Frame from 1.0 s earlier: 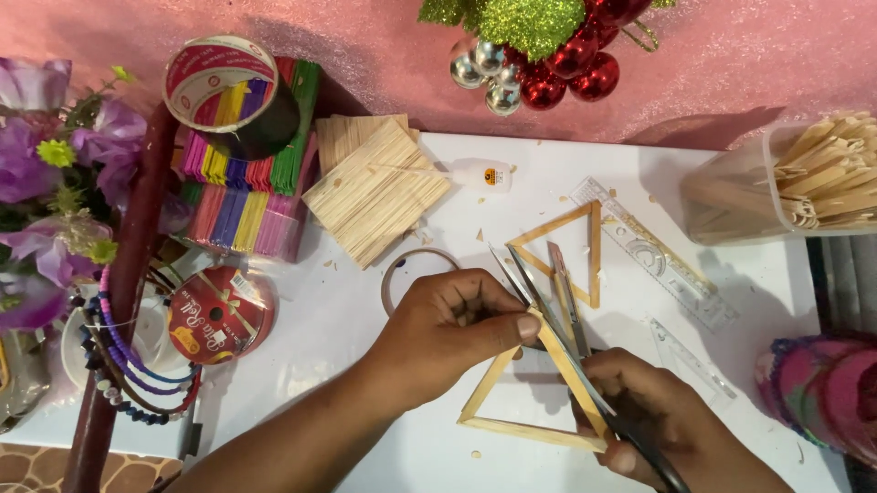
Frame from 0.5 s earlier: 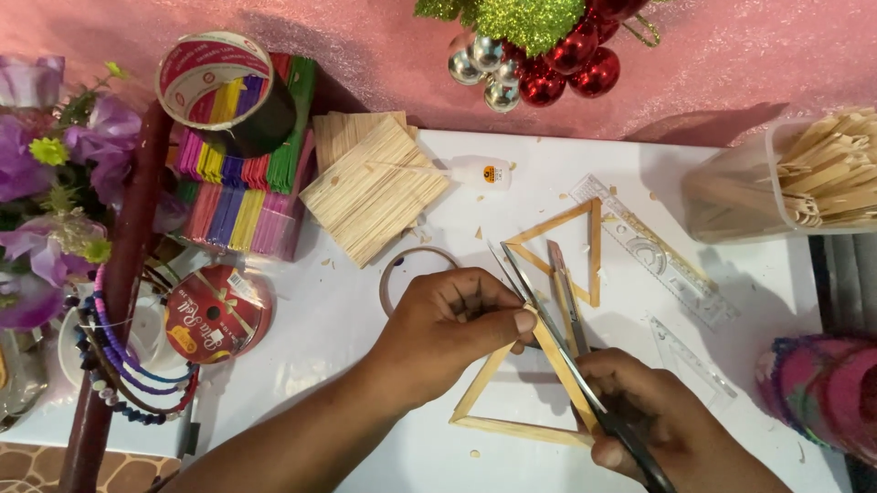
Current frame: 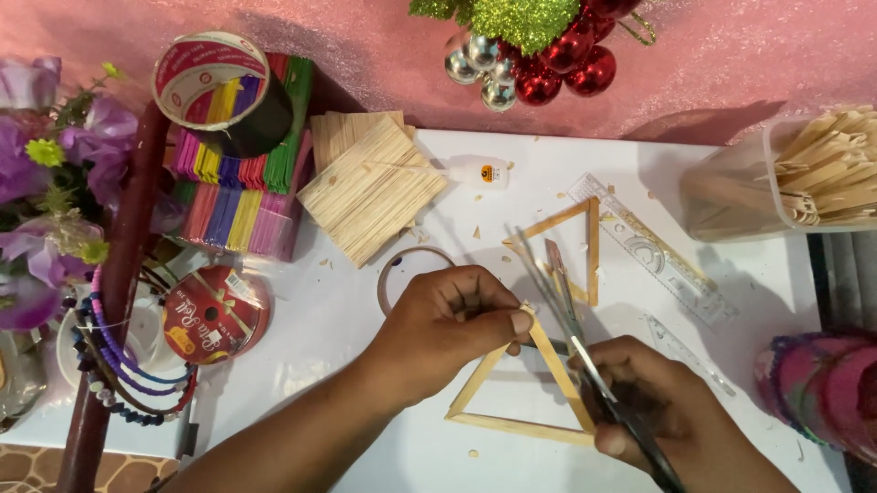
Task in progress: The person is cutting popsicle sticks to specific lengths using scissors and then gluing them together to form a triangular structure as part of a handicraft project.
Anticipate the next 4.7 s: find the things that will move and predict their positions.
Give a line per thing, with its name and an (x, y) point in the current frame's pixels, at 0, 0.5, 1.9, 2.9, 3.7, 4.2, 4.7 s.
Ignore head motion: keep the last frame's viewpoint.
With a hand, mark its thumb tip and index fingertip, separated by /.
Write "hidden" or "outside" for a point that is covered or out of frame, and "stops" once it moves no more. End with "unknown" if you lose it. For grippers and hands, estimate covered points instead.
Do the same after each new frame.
black-handled scissors: (582, 356) (578, 350) (650, 309) (671, 289) (622, 293) (674, 303) (650, 314)
popsicle stick triangle: (525, 388) (534, 368) (588, 364) (569, 265) (562, 333) (539, 346) (529, 327)
left hand: (527, 320)/(519, 320) (527, 321)/(529, 310) (516, 314)/(503, 299) (505, 301)/(479, 233) (552, 335)/(568, 317) (519, 324)/(529, 292) (511, 311)/(510, 294)
right hand: (587, 437)/(576, 373) (583, 445)/(593, 355) (647, 371)/(640, 319) (653, 349)/(665, 294) (603, 366)/(613, 303) (652, 368)/(649, 308) (624, 385)/(644, 316)

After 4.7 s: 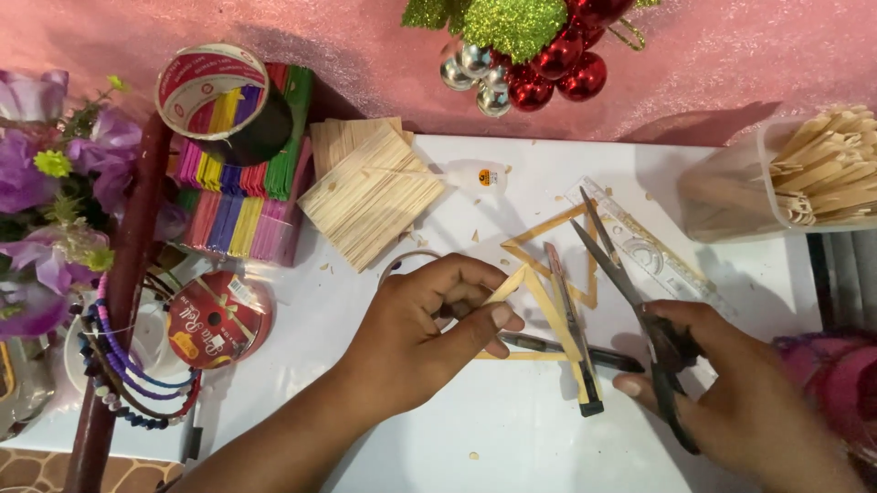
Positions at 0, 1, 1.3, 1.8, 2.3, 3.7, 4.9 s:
black-handled scissors: (644, 315) (647, 272) stops
popsicle stick triangle: (523, 329) (514, 309) (521, 314) (540, 311) (559, 362) (469, 254) (475, 242)
yellow utility knife: (574, 331) (574, 331) (574, 331) (574, 331) (574, 331) (574, 331) (625, 270)
left hand: (505, 314)/(505, 297) (480, 284)/(497, 274) (492, 295)/(508, 293) (498, 303)/(507, 289) (553, 381)/(568, 390) (514, 303)/(511, 288) (504, 299)/(498, 291)
right hand: (623, 386)/(642, 318) (624, 354)/(606, 315) (602, 329)/(599, 326) (594, 326)/(585, 313) (603, 321)/(585, 274) (637, 259)/(638, 232) (618, 311)/(596, 292)

